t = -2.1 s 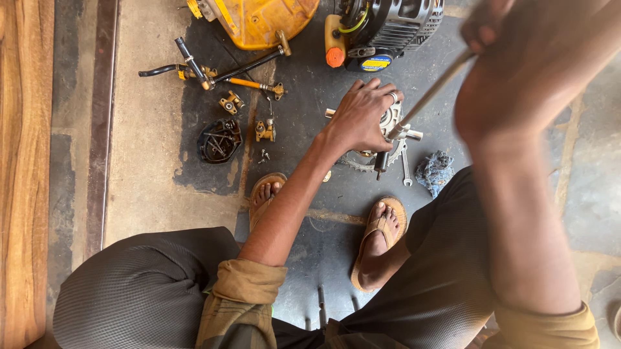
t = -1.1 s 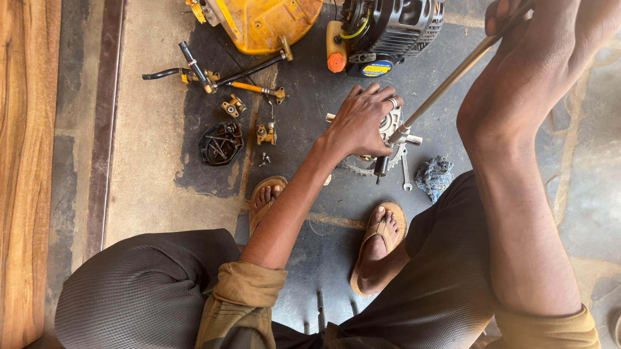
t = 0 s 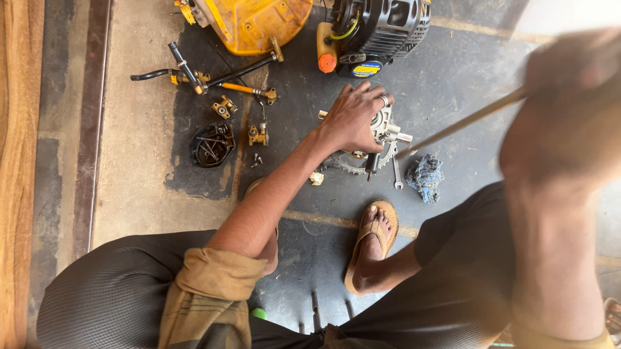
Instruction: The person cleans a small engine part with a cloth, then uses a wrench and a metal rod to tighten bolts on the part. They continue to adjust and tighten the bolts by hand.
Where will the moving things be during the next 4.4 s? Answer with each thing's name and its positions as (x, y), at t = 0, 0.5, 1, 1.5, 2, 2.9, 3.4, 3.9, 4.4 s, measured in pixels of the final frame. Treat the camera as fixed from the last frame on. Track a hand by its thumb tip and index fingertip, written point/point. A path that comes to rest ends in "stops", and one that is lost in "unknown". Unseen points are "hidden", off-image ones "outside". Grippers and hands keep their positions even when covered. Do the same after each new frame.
steel T-handle socket wrench: (466, 122) (329, 245) (385, 194) (407, 186) (379, 173) stops
left hand: (377, 150)/(388, 99) (371, 152)/(389, 101) (367, 157)/(389, 106) (365, 155)/(390, 107) (368, 156)/(387, 105) (361, 154)/(385, 107) (359, 157)/(385, 106) (357, 152)/(381, 108) (353, 146)/(365, 113)
right hand: (615, 42)/(544, 69) (316, 237)/(329, 254) (352, 221)/(366, 226) (386, 218)/(389, 217) (371, 164)/(377, 166) (403, 123)/(399, 120) (372, 148)/(378, 125) (376, 148)/(380, 135) (374, 149)/(381, 138)

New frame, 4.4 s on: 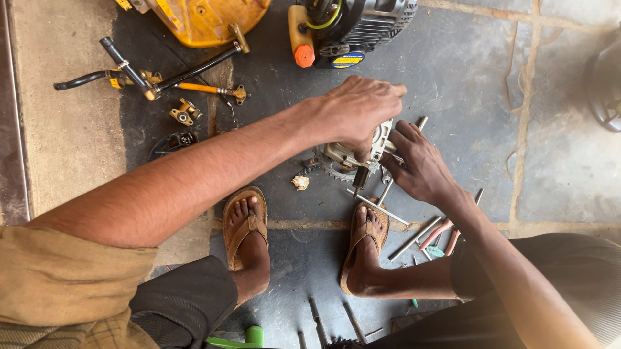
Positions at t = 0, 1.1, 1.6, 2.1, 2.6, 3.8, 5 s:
silver metal engine housing cover: (376, 136) (372, 119) (366, 119) (363, 123) (360, 124) (378, 153) (369, 139)
left hand: (357, 158)/(368, 118) (362, 144)/(383, 91) (362, 130)/(377, 78) (357, 131)/(370, 80) (352, 131)/(361, 82) (369, 151)/(379, 129) (346, 152)/(360, 122)
right hand: (382, 161)/(388, 147) (376, 148)/(377, 138) (375, 147)/(374, 133) (376, 153)/(375, 136) (378, 155)/(377, 138) (382, 158)/(378, 136) (373, 152)/(374, 138)

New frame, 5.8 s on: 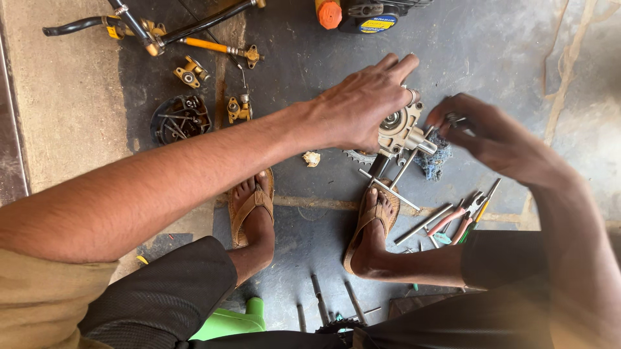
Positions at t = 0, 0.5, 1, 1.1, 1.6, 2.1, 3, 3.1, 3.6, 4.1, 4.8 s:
short dark steel bolt: (450, 119) (420, 105) (417, 105) (417, 105) (417, 101) (416, 105) (417, 104) (418, 104) (421, 103) stops
left hand: (375, 143)/(393, 104) (374, 139)/(386, 108) (373, 134)/(383, 109) (373, 135)/(386, 106) (374, 127)/(389, 102) (370, 129)/(390, 96) (372, 128)/(391, 94) (373, 128)/(392, 95) (382, 132)/(395, 98) (377, 136)/(397, 95) (373, 139)/(401, 88)
right hand: (437, 132)/(430, 119) (431, 103)/(430, 90) (423, 108)/(418, 93) (425, 108)/(418, 96) (412, 103)/(427, 101) (416, 108)/(411, 95) (413, 110)/(414, 101) (419, 112)/(414, 100) (410, 111)/(423, 101) (412, 110)/(421, 101) (406, 98)/(429, 107)

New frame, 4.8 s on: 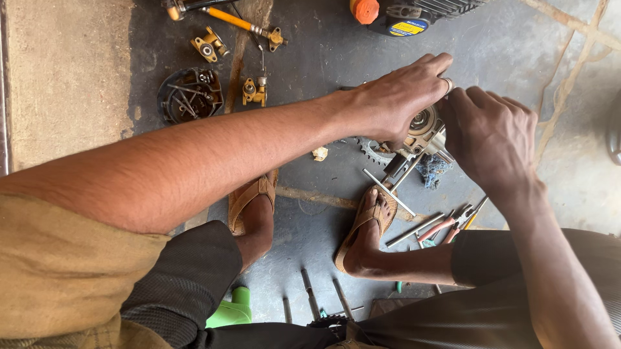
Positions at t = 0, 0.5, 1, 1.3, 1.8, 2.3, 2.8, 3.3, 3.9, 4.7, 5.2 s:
silver metal engine housing cover: (420, 122) (419, 121) (421, 120) (416, 122) (422, 119) (429, 112) (433, 116) (439, 113) (427, 117) stops
left hand: (393, 141)/(430, 95) (395, 145)/(438, 86) (397, 133)/(434, 84) (394, 138)/(439, 78) (393, 133)/(443, 74) (408, 102)/(438, 78) (419, 102)/(451, 85) (428, 103)/(454, 81) (402, 137)/(434, 94) (404, 127)/(437, 97) (408, 130)/(436, 94)
right hand: (440, 105)/(461, 118) (441, 111)/(464, 124) (440, 105)/(454, 108) (434, 109)/(461, 121) (437, 102)/(457, 117) (323, 216)/(320, 205) (253, 130)/(242, 118) (273, 144)/(276, 132) (350, 223)/(340, 215) (434, 156)/(438, 143) (420, 152)/(425, 144)

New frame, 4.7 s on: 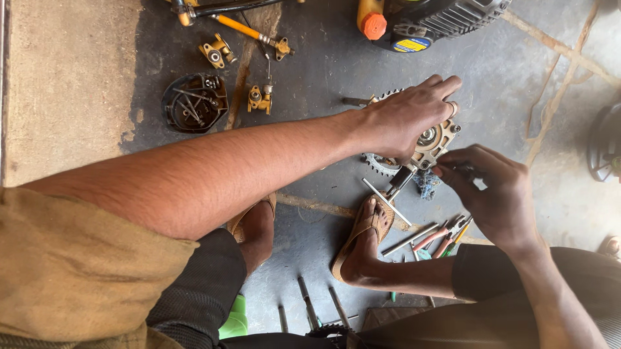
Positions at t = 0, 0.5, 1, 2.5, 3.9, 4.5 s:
left hand: (405, 144)/(438, 116) (408, 147)/(436, 113) (411, 155)/(437, 111) (407, 124)/(429, 113) (406, 132)/(429, 114) (407, 132)/(429, 115)
right hand: (438, 174)/(441, 162) (425, 170)/(431, 162) (420, 162)/(446, 169) (418, 174)/(435, 167) (414, 175)/(432, 168) (413, 175)/(428, 164)

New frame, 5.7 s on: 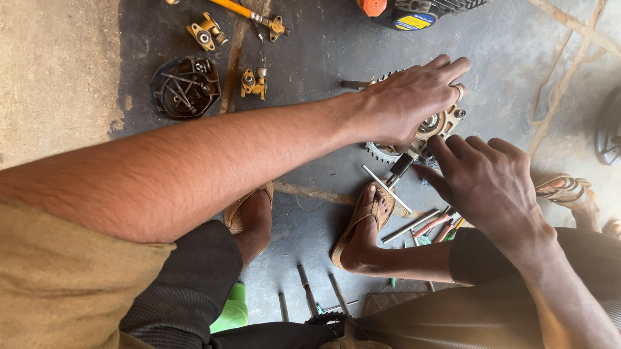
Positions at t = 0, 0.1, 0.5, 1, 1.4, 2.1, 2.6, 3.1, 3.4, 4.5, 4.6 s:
left hand: (411, 111)/(447, 89) (410, 116)/(446, 90) (407, 116)/(448, 89) (408, 116)/(447, 89) (406, 115)/(446, 88) (405, 115)/(430, 99) (408, 124)/(442, 93) (398, 134)/(439, 95) (399, 137)/(449, 84) (434, 71)/(427, 77) (429, 73)/(423, 78)
right hand: (417, 168)/(441, 159) (423, 163)/(438, 157) (422, 164)/(436, 157) (416, 163)/(438, 158) (417, 162)/(435, 158) (451, 136)/(472, 120) (459, 116)/(468, 118) (456, 105)/(475, 133) (476, 95)/(486, 108) (476, 89)/(491, 74) (470, 89)/(490, 73)

